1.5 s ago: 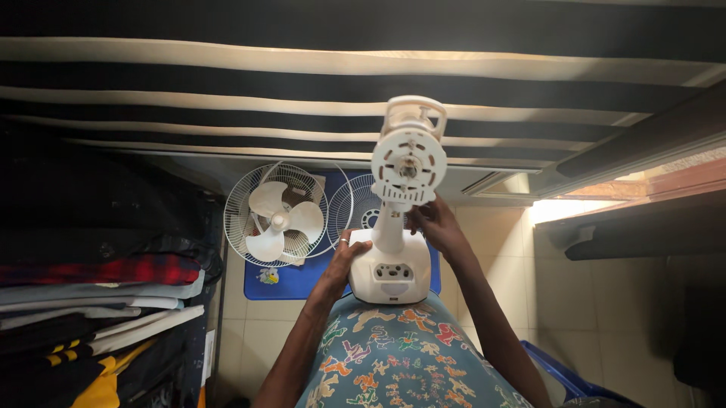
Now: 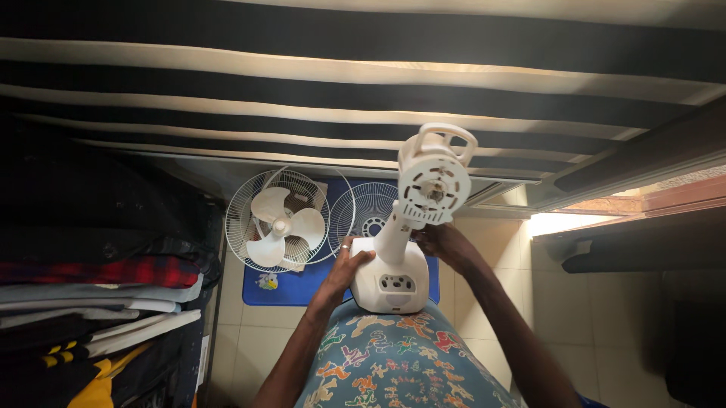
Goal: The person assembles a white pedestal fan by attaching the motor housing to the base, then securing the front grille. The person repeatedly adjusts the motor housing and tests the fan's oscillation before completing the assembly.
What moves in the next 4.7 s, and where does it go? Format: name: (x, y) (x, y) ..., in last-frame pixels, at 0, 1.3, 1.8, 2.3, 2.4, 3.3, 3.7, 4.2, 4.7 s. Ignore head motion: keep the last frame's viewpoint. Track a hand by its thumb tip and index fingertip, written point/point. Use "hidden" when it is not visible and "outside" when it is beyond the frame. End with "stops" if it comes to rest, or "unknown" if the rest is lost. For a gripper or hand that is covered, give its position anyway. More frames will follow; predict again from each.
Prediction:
white fan body with motor housing and base: (403, 224) (404, 225) (406, 229) (409, 234) (410, 235) (403, 229) (394, 231) stops
left hand: (371, 254)/(363, 241) (375, 255)/(369, 244) (376, 254)/(372, 244) (381, 252)/(378, 239) (382, 252)/(377, 237) (417, 239)/(412, 226) (410, 241)/(402, 225) (402, 250)/(394, 228) (402, 249)/(394, 226)
right hand: (420, 223)/(416, 237) (436, 213)/(432, 198) (437, 199)/(454, 137) (441, 225)/(476, 161) (439, 229)/(479, 166) (442, 201)/(457, 156) (417, 218)/(409, 235) (400, 232)/(404, 223) (404, 215)/(402, 225)

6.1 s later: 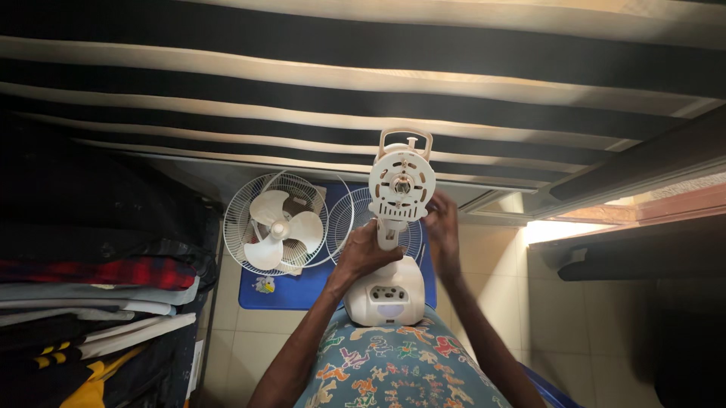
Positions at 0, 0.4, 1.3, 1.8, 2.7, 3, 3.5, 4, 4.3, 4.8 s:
white fan body with motor housing and base: (389, 233) (386, 233) (385, 254) (393, 241) (399, 244) (398, 242) (395, 241) (387, 252) (389, 248) (393, 242)
left hand: (402, 252)/(391, 228) (401, 248)/(393, 229) (388, 253)/(388, 242) (406, 258)/(396, 233) (411, 261)/(398, 237) (413, 258)/(399, 230) (409, 254)/(400, 237) (396, 255)/(389, 235) (406, 251)/(398, 235) (406, 252)/(402, 235)
right hand: (430, 220)/(433, 193) (402, 200)/(411, 156) (394, 263)/(417, 179) (413, 201)/(426, 157) (419, 173)/(389, 185) (423, 175)/(399, 182) (410, 206)/(431, 157) (394, 259)/(422, 189) (400, 246)/(426, 175) (418, 220)/(427, 162)

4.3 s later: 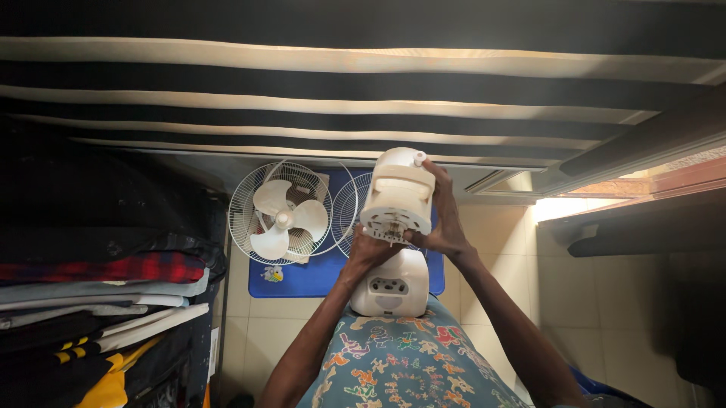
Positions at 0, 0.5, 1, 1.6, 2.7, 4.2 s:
right hand: (401, 234)/(427, 160) (419, 208)/(428, 147) (434, 185)/(422, 150) (426, 197)/(429, 147) (421, 215)/(434, 149) (412, 211)/(415, 229)

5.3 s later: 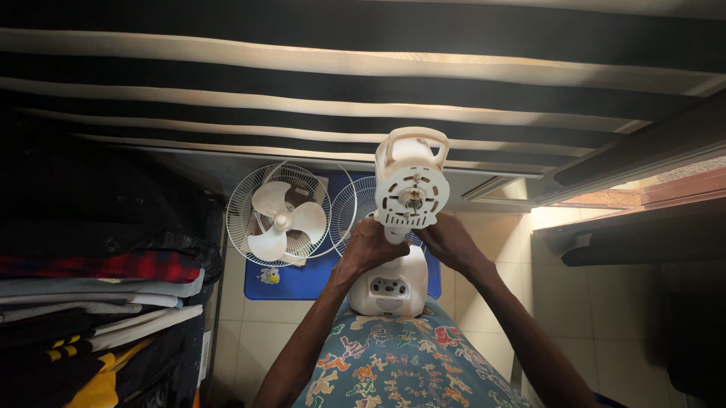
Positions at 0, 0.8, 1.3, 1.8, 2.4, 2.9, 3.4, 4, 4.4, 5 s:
left hand: (407, 246)/(404, 227) (406, 247)/(405, 227) (406, 249)/(404, 231) (405, 250)/(402, 229) (407, 251)/(407, 229) (400, 250)/(396, 224) (401, 242)/(406, 221) (409, 275)/(421, 247) (414, 274)/(414, 238) (409, 271)/(414, 241)
right hand: (417, 228)/(415, 223) (406, 235)/(409, 222) (406, 235)/(407, 227) (411, 224)/(407, 227) (408, 238)/(411, 227) (401, 219)/(408, 218) (419, 224)/(429, 210) (411, 246)/(412, 228) (410, 246)/(415, 230) (398, 233)/(411, 237)

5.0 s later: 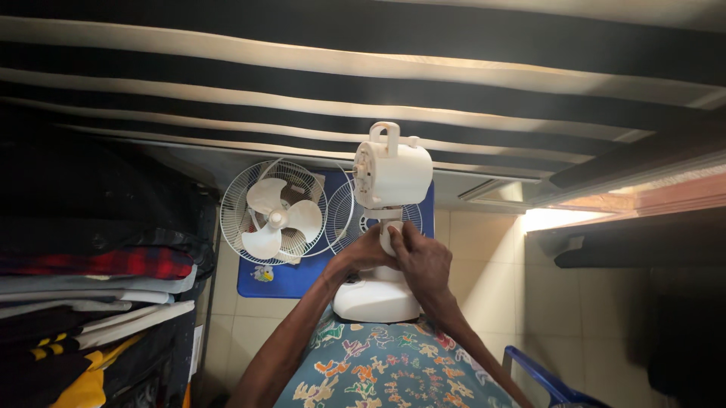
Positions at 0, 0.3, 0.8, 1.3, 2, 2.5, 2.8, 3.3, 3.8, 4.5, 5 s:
white fan body with motor housing and base: (388, 228) (389, 227) (386, 224) (388, 221) (371, 206) (388, 213) (388, 210) (391, 203) (391, 197) (392, 193) (396, 193)
left hand: (403, 269)/(408, 239) (407, 270)/(413, 245) (405, 263)/(406, 243) (405, 256)/(404, 239) (399, 207)/(385, 196) (391, 215)/(371, 184) (357, 230)/(355, 216) (364, 230)/(362, 219) (364, 229)/(364, 220) (365, 231)/(367, 222) (367, 230)/(370, 224)
right hand: (392, 232)/(404, 235) (402, 236)/(416, 230) (392, 233)/(406, 244) (391, 231)/(405, 243) (394, 256)/(411, 226) (413, 246)/(404, 217) (413, 243)/(406, 215) (410, 267)/(422, 216) (407, 273)/(418, 230) (398, 299)/(412, 256) (399, 295)/(414, 263)

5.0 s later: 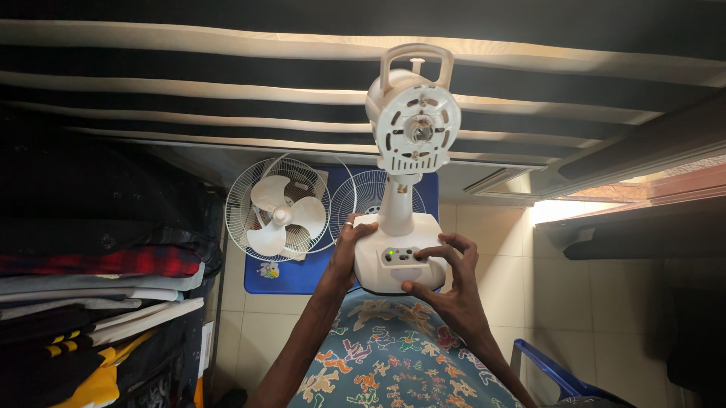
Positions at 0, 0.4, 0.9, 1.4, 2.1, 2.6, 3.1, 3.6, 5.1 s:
white fan body with motor housing and base: (400, 187) (402, 189) (402, 193) (402, 198) (398, 215) (401, 226) stops
left hand: (371, 224)/(373, 218) (370, 225)/(372, 218) (368, 228)/(369, 218) (367, 229)/(368, 218) (367, 242)/(369, 233) stops
right hand: (403, 290)/(418, 258) (402, 293)/(416, 260) (403, 301)/(419, 265) (402, 303)/(417, 267) (415, 289)/(417, 280) (401, 238)/(407, 208) (389, 234)/(385, 210) (393, 224)/(387, 214) (391, 225)/(387, 209)

